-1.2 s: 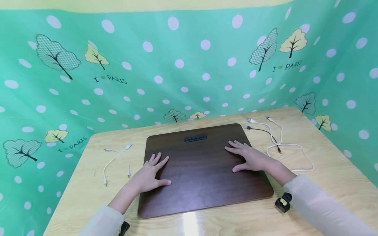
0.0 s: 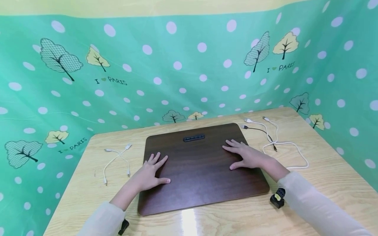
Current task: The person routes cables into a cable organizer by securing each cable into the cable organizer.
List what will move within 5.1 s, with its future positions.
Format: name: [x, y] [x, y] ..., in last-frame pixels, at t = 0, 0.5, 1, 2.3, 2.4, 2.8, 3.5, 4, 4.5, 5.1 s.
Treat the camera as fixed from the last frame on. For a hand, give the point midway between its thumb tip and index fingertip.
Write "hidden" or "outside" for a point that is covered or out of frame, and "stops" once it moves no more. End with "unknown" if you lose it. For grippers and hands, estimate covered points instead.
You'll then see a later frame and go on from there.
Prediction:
left hand: [166, 169] [166, 170] [166, 169] [165, 169] [163, 168] [155, 164] [142, 155] [128, 152] [110, 147] [98, 151]
right hand: [225, 158] [225, 157] [225, 157] [225, 158] [225, 157] [223, 157] [211, 156] [202, 157] [194, 157] [189, 157]

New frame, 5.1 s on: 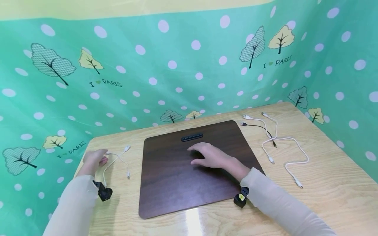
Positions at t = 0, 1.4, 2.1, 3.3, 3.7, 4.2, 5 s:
short white USB cable: [122, 159] [124, 159] [124, 160] [128, 169] [129, 169] [131, 164] [150, 158]
left hand: [96, 154] [99, 154] [104, 152] [110, 148] [114, 146] [118, 141] [134, 132]
right hand: [187, 157] [172, 161] [162, 163] [144, 169] [138, 171] [130, 172] [148, 162]

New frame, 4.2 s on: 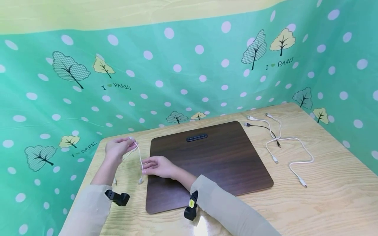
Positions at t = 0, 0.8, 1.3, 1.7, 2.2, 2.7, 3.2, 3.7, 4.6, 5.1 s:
short white USB cable: [140, 157] [156, 152] [165, 154] [169, 154] [175, 151] [179, 145] [187, 145] stops
left hand: [128, 140] [142, 132] [154, 134] [162, 135] [169, 133] [175, 128] [182, 128] [184, 130] [186, 132] [187, 132]
right hand: [138, 169] [155, 159] [164, 163] [170, 165] [176, 163] [182, 160] [189, 160] [192, 160] stops

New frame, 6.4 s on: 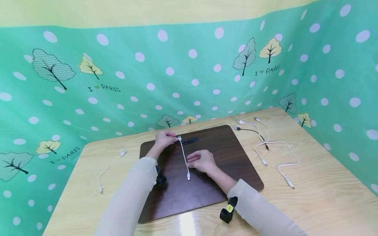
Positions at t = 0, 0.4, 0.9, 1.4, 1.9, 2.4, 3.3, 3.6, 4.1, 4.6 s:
left hand: [174, 138] [168, 138] [158, 139] [147, 142] [134, 145] [123, 149] [118, 157] [118, 157] [118, 155] [120, 153]
right hand: [184, 163] [181, 161] [176, 161] [172, 162] [169, 164] [166, 165] [161, 166] [158, 167] [151, 169] [146, 172]

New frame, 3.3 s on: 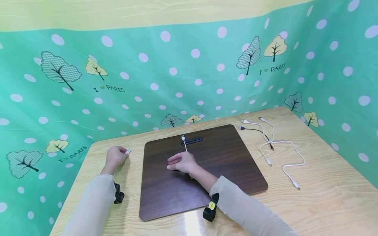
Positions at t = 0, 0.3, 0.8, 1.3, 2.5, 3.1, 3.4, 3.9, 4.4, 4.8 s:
short white USB cable: [115, 170] [115, 172] [114, 171] [116, 171] [127, 168] [132, 165] [138, 164] [149, 159] [157, 156] [165, 155]
left hand: [123, 155] [123, 156] [123, 154] [125, 152] [131, 147] [133, 143] [136, 140] [146, 136] [155, 135] [160, 134]
right hand: [165, 165] [161, 166] [155, 168] [150, 171] [130, 177] [126, 182] [132, 177] [143, 173] [153, 171] [162, 170]

